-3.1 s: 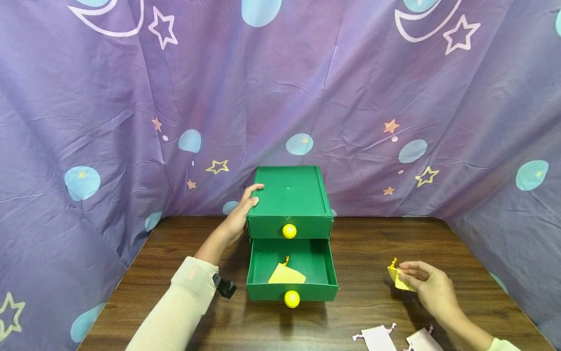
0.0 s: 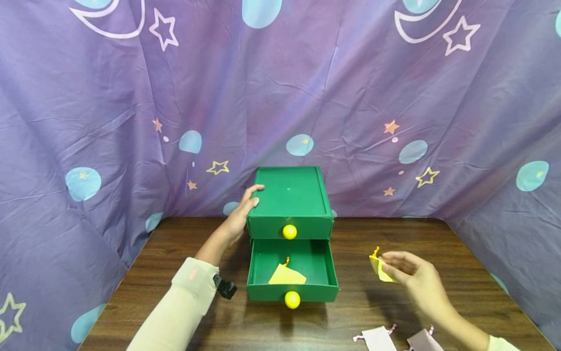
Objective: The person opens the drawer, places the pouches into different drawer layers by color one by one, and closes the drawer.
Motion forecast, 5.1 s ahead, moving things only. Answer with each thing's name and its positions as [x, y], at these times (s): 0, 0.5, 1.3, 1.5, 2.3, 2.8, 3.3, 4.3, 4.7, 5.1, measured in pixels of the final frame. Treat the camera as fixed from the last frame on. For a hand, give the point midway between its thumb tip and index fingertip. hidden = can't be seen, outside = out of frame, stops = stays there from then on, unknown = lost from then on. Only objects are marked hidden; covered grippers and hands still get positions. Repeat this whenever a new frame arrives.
yellow drawstring pouch: [382, 269] [376, 268] [360, 267] [356, 266] [341, 264] [330, 264] [315, 267] [305, 274] stops
right hand: [387, 258] [381, 257] [364, 257] [361, 256] [345, 253] [334, 251] [318, 255] [313, 257] [313, 258] [315, 262]

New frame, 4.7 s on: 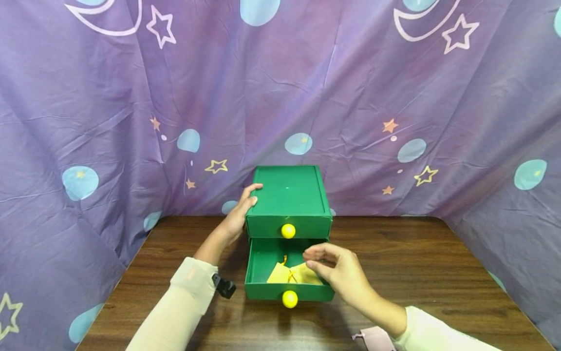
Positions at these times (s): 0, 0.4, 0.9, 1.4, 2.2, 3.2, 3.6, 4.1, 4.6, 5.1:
right hand: [312, 257] [314, 261] [311, 270] [306, 285] [305, 303] [294, 296] [293, 295] [293, 292] [293, 288] [293, 283]

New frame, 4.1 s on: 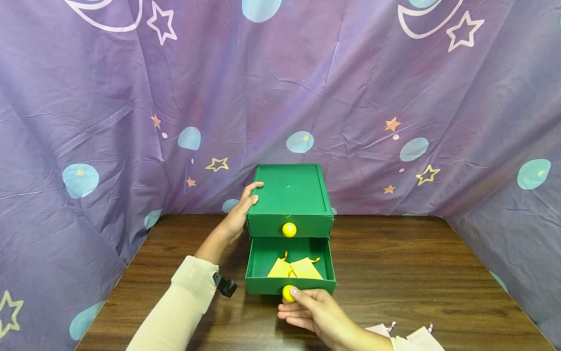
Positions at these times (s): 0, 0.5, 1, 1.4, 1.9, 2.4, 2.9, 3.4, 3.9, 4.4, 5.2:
green drawer with yellow knob: [290, 271] [290, 268] [290, 265] [291, 263] [290, 260] [290, 257] [290, 253] [290, 250] [289, 247] stops
right hand: [294, 291] [294, 287] [294, 282] [294, 279] [293, 274] [293, 268] [293, 260] [294, 255] [293, 252] stops

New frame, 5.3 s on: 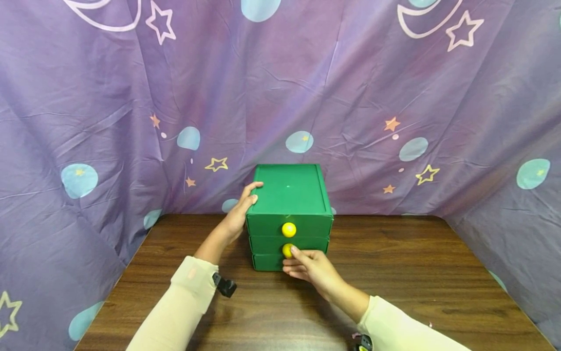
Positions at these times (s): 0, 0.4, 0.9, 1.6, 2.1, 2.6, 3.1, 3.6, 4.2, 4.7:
green drawer with yellow knob: [280, 262] [280, 262] [280, 262] [280, 262] [280, 262] [290, 263] [289, 263] [289, 263] [289, 267] [289, 270]
right hand: [297, 250] [300, 256] [302, 261] [302, 262] [298, 264] [296, 265] [295, 265] [295, 265] [295, 270] [295, 274]

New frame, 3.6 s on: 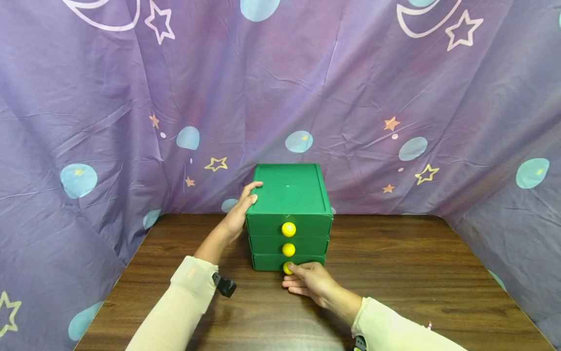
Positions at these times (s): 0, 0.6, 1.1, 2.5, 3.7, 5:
green drawer with yellow knob: [288, 262] [288, 265] [289, 269] [290, 277] [289, 283] [289, 291]
right hand: [295, 265] [294, 270] [295, 274] [296, 289] [295, 306] [296, 323]

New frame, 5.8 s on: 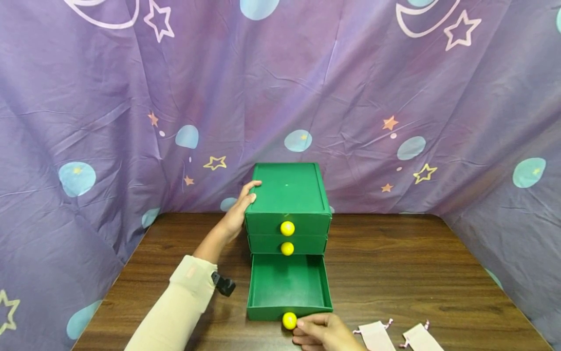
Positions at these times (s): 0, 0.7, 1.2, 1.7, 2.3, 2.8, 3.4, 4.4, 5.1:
right hand: [303, 322] [319, 322] [336, 322] [349, 323] [366, 322] [373, 327] [371, 330] [377, 323] [369, 313]

